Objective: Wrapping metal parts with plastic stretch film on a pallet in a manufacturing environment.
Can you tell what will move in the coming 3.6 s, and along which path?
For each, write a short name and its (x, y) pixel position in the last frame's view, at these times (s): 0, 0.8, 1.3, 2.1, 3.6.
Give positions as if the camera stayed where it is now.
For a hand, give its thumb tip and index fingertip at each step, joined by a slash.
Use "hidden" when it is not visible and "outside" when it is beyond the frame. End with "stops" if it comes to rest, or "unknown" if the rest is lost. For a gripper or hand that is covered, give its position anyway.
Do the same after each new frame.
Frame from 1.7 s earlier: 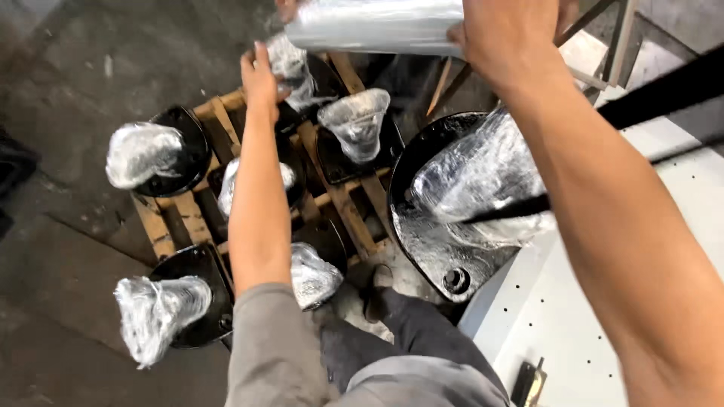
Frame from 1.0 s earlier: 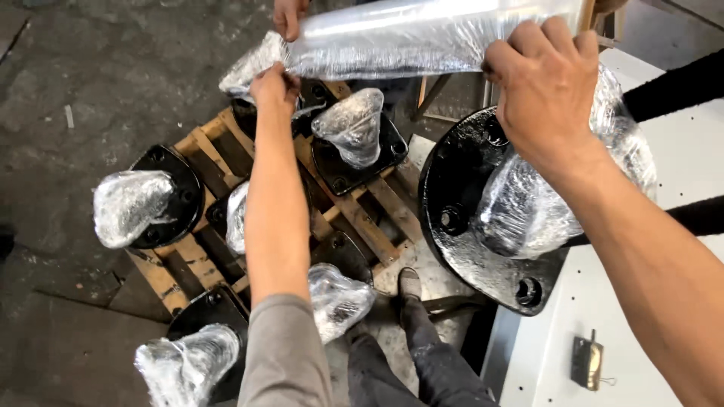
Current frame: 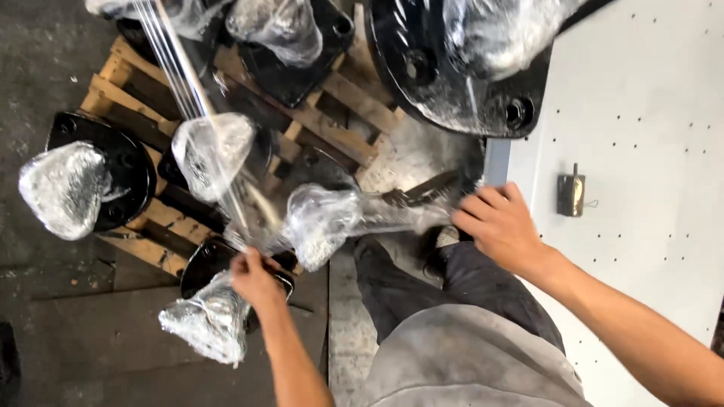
large black metal bollard wrapped in film: (475, 45) (475, 45) (475, 45) outside outside
left hand: (253, 248)/(256, 255) (497, 118)/(484, 95) (505, 88)/(488, 72) (516, 100)/(490, 75) (537, 75)/(557, 40)
right hand: (474, 225)/(459, 220) (598, 54)/(598, 58) (565, 28)/(571, 17) (539, 44)/(501, 51) (505, 59)/(460, 69)

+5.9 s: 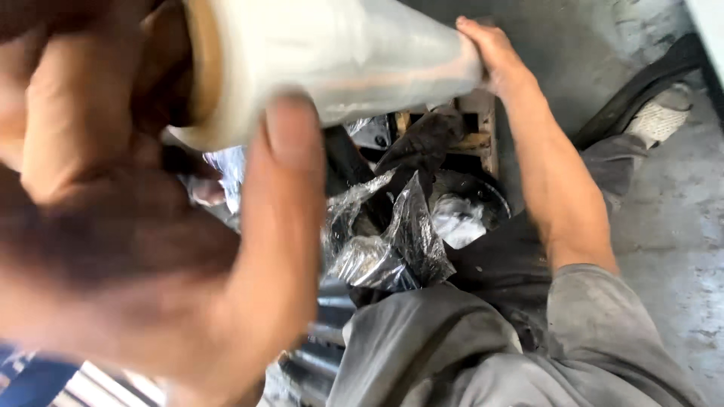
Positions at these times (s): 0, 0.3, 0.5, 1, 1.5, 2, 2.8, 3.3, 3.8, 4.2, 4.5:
roll of clear stretch film: (334, 62) (467, 144) (523, 249) (540, 306) (469, 308) (472, 326) (447, 350) (447, 339) (449, 351) (420, 362) (397, 362)
right hand: (462, 19)/(452, 35) (493, 58)/(484, 69) (535, 102)/(529, 111) (580, 134)/(578, 137) (543, 154)/(538, 165) (584, 184)/(567, 183) (559, 254)/(547, 248) (566, 237)/(552, 228) (555, 242)/(542, 234) (517, 260)/(505, 259) (508, 269)/(494, 264)

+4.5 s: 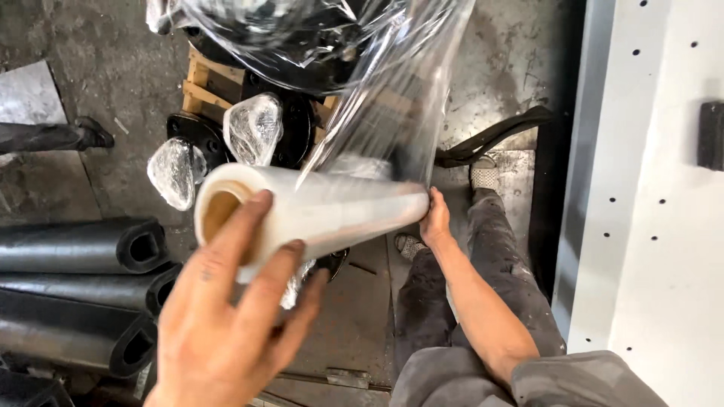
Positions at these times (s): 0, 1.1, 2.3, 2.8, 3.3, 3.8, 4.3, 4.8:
roll of clear stretch film: (317, 213) (278, 151) (341, 195) (334, 216) (348, 196) (406, 169) (385, 131) (350, 96)
left hand: (316, 279)/(292, 245) (230, 128)/(179, 109) (242, 195)/(203, 172) (217, 211)/(191, 204) (215, 176)/(189, 176) (243, 118)/(210, 111) (218, 26)/(209, 30) outside
right hand: (434, 188)/(416, 185) (440, 198)/(421, 189) (499, 196)/(478, 187) (497, 218)/(479, 208) (516, 213)/(500, 199) (625, 226)/(601, 201) (590, 226)/(572, 194) (549, 210)/(543, 181)

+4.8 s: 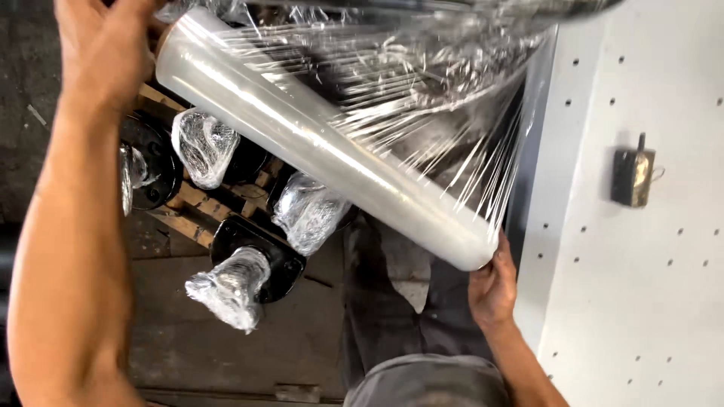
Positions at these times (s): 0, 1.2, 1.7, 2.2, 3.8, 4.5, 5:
roll of clear stretch film: (322, 147) (201, 93) (229, 92) (284, 146) (326, 165) (300, 170) (301, 128)
large black metal bollard wrapped in film: (430, 40) (430, 40) (385, 13) (354, 19) hidden (319, 37) (319, 37)
right hand: (497, 259)/(492, 228) (297, 213)/(301, 202) (303, 203)/(303, 200) (316, 207)/(316, 201) (350, 217)/(355, 208) (337, 212)/(337, 203) (349, 216)/(344, 215)

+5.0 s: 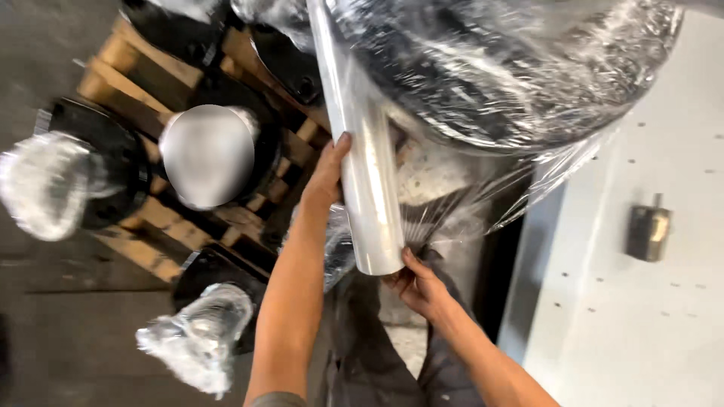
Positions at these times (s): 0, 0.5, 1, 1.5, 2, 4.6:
roll of clear stretch film: (360, 141) (341, 119) (343, 107) (331, 117) (342, 153) hidden
left hand: (344, 134)/(351, 136) (344, 134)/(324, 120) (361, 150)/(345, 130) (358, 158)/(329, 154) (365, 194)/(332, 187) unknown
right hand: (409, 250)/(396, 248) (341, 222)/(359, 157) (331, 136)/(370, 72) (324, 135)/(356, 96) (320, 58)/(339, 42) (500, 171)/(469, 159)

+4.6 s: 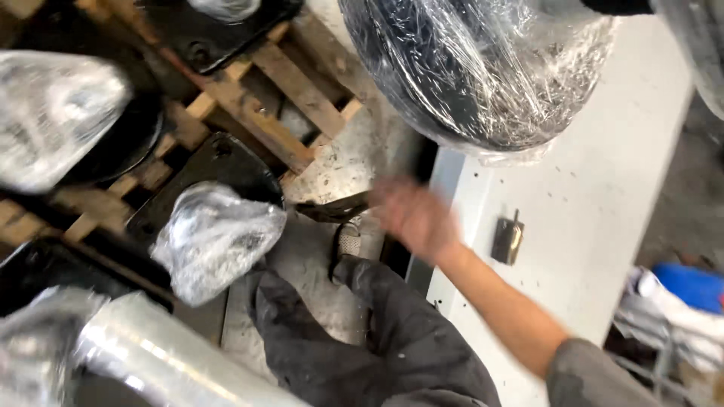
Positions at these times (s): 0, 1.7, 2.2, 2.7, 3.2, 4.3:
large black metal bollard wrapped in film: (492, 62) outside (379, 50) (420, 110) (444, 105) (444, 105)
right hand: (426, 190)/(397, 174) (448, 51)/(430, 25) (442, 119)/(425, 90) (473, 155)/(440, 121) (359, 273)/(354, 245) outside

